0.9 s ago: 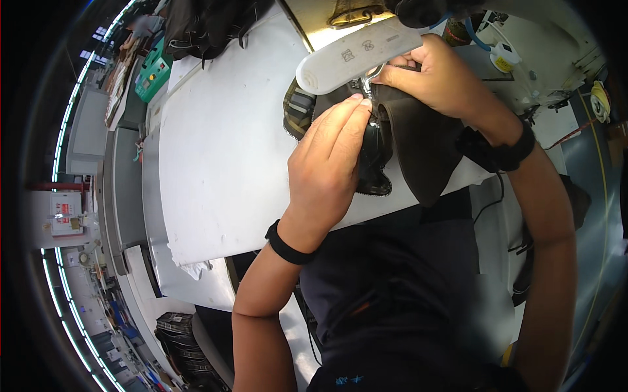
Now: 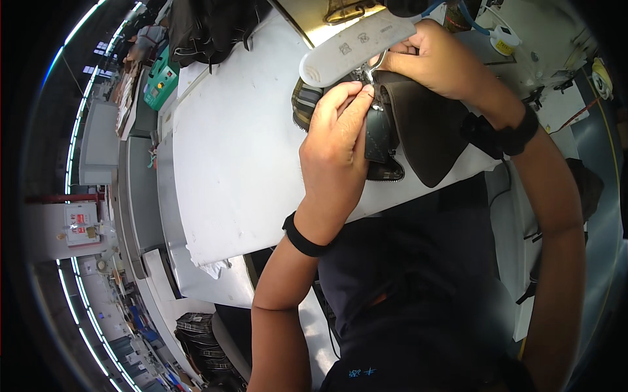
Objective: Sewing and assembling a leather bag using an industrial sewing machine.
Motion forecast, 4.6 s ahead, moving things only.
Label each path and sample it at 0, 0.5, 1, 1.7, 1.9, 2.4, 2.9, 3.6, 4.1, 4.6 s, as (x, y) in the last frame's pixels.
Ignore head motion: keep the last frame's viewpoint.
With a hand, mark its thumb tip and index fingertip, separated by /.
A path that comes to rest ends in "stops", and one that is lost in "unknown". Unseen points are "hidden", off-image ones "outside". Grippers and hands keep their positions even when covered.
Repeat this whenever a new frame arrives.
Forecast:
left hand: (361, 113)/(371, 90) (365, 118)/(370, 91) (374, 125)/(373, 88) (369, 123)/(369, 85) (367, 128)/(370, 86) (372, 121)/(372, 83) (377, 120)/(373, 85) (380, 115)/(364, 93) (345, 94)/(344, 90) (347, 84)/(342, 70)
right hand: (376, 62)/(375, 62) (378, 60)/(378, 62) (377, 62)/(402, 63) (376, 57)/(395, 61) (377, 57)/(393, 60) (382, 51)/(384, 44) (382, 51)/(383, 47) (385, 48)/(391, 45) (398, 95)/(405, 97) (393, 91)/(399, 99)

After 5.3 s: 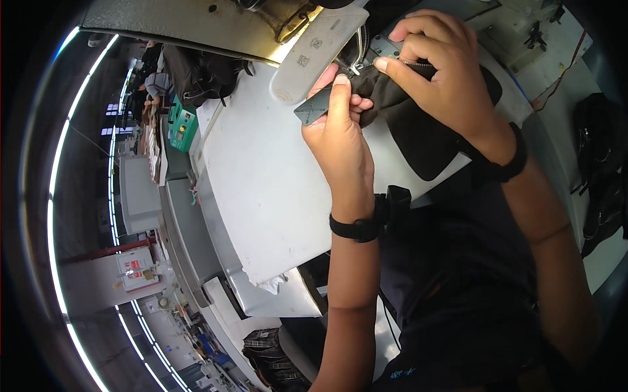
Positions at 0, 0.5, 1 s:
dark leather bag with zipper: (394, 106) (408, 98) (409, 91)
left hand: (338, 78)/(331, 68) (335, 77)/(344, 69) (339, 77)/(342, 63)

